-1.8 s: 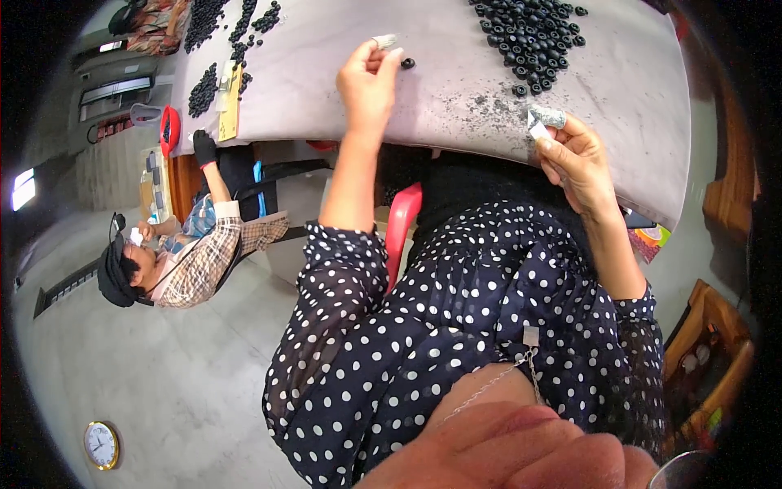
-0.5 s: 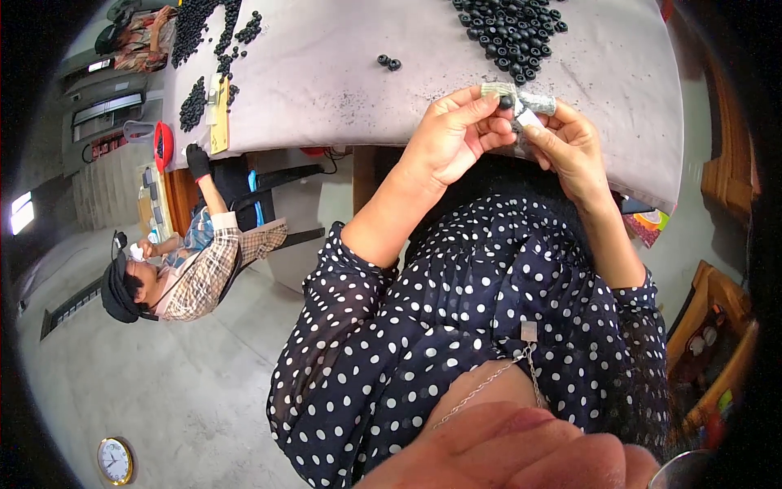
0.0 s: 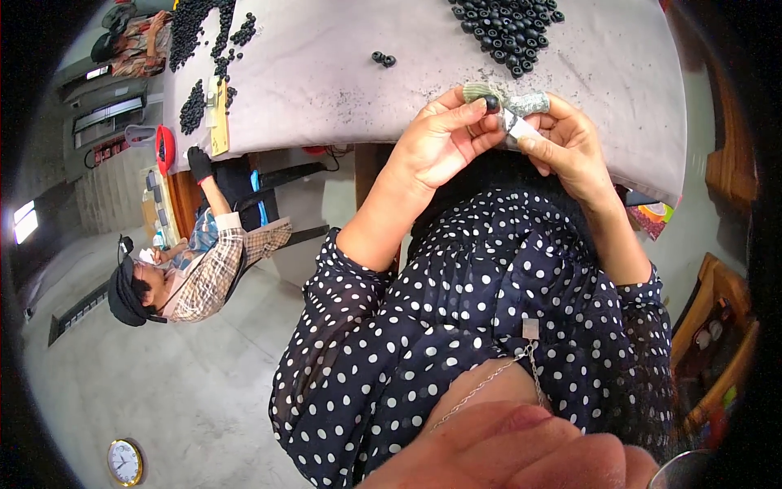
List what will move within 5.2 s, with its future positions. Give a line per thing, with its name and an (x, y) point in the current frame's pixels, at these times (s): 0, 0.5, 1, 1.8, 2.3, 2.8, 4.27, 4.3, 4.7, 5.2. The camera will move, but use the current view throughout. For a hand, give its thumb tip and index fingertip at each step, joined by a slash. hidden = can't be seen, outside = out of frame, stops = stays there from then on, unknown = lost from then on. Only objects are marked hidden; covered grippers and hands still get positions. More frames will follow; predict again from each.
black bead: (491, 105) (496, 109) (499, 116) (500, 123) (496, 124) (500, 123) (369, 60) stops
black bead: hidden hidden hidden hidden hidden hidden hidden hidden (450, 10) (473, 71)
left hand: (475, 103)/(485, 97) (484, 107)/(490, 96) (485, 114)/(496, 99) (488, 118)/(496, 105) (486, 119)/(494, 104) (489, 120)/(497, 105) (440, 16)/(436, 6) (451, 13)/(447, 4) (465, 20)/(456, 6) (468, 76)/(470, 63)
right hand: (522, 136)/(513, 107) (518, 140)/(505, 108) (523, 141)/(504, 116) (523, 138)/(503, 119) (524, 147)/(502, 120) (523, 140)/(503, 119) (524, 129)/(509, 110) stops

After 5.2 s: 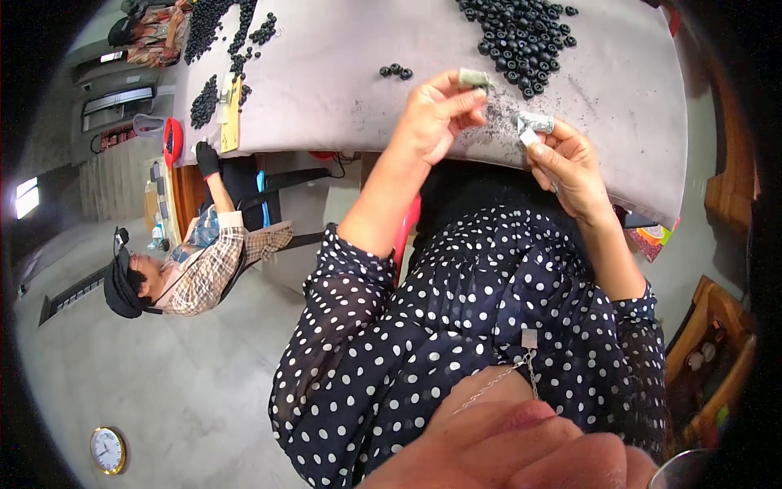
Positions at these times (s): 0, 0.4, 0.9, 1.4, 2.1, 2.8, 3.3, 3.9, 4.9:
small trimming knife with white-wrapped blade: (530, 138) (525, 147) (519, 157) (518, 158) (518, 162) (520, 168) (525, 161) (523, 168) (529, 164)
black bead: (484, 90) (502, 127) (501, 135) (500, 142) (500, 146) (503, 152) (509, 156) (504, 151) hidden
left hand: (478, 95)/(481, 83) (489, 122)/(498, 117) (489, 130)/(495, 122) (490, 136)/(498, 128) (489, 140)/(501, 131) (492, 145)/(505, 134) (498, 148)/(512, 138) (495, 144)/(510, 133) (476, 135)/(483, 120)
right hand: (530, 145)/(518, 125) (527, 156)/(518, 132) (521, 163)/(509, 135) (524, 161)/(509, 139) (522, 169)/(505, 139) (527, 174)/(509, 142) (527, 166)/(511, 142) (529, 175)/(510, 142) (529, 172)/(515, 148)

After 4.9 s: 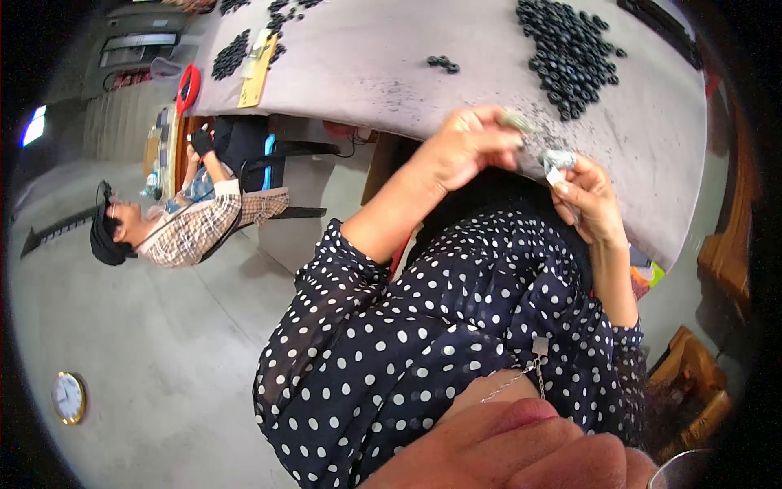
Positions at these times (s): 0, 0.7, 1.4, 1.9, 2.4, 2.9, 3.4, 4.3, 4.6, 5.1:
small trimming knife with white-wrapped blade: (556, 177) (554, 170) (547, 170) (556, 158) (548, 168) (549, 166) (549, 167) (551, 174) stops
black bead: hidden hidden hidden (532, 120) (535, 141) (535, 147) (535, 150) stops
left hand: (512, 138)/(521, 126) (462, 26)/(455, 10) (527, 29)/(521, 19) (526, 115)/(527, 112) (528, 132)/(531, 129) (528, 138)/(530, 132) (527, 139)/(532, 133) (528, 144)/(535, 137) stops
right hand: (555, 184)/(544, 159) (555, 177)/(546, 157) (546, 175)/(536, 154) (558, 164)/(552, 140) (549, 174)/(543, 146) (554, 173)/(543, 146) (555, 171)/(543, 149) (556, 179)/(543, 153) stops

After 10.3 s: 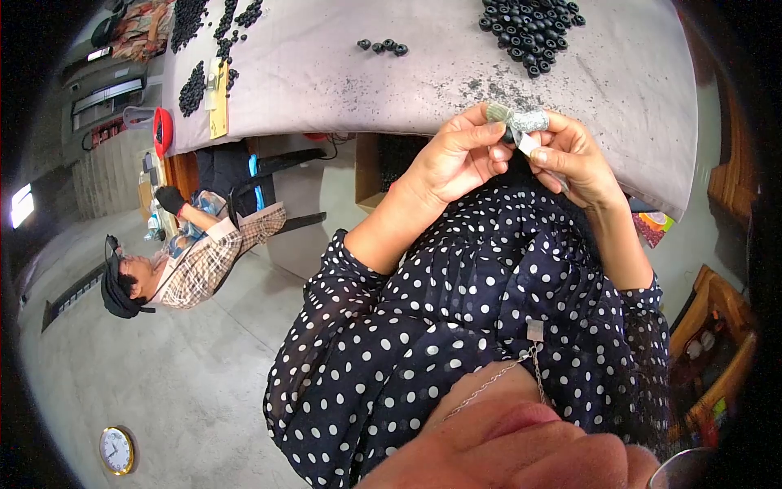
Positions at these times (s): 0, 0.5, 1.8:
black bead: (508, 134) hidden (355, 36)
left hand: (497, 122)/(508, 115) (360, 54)/(351, 45) outside

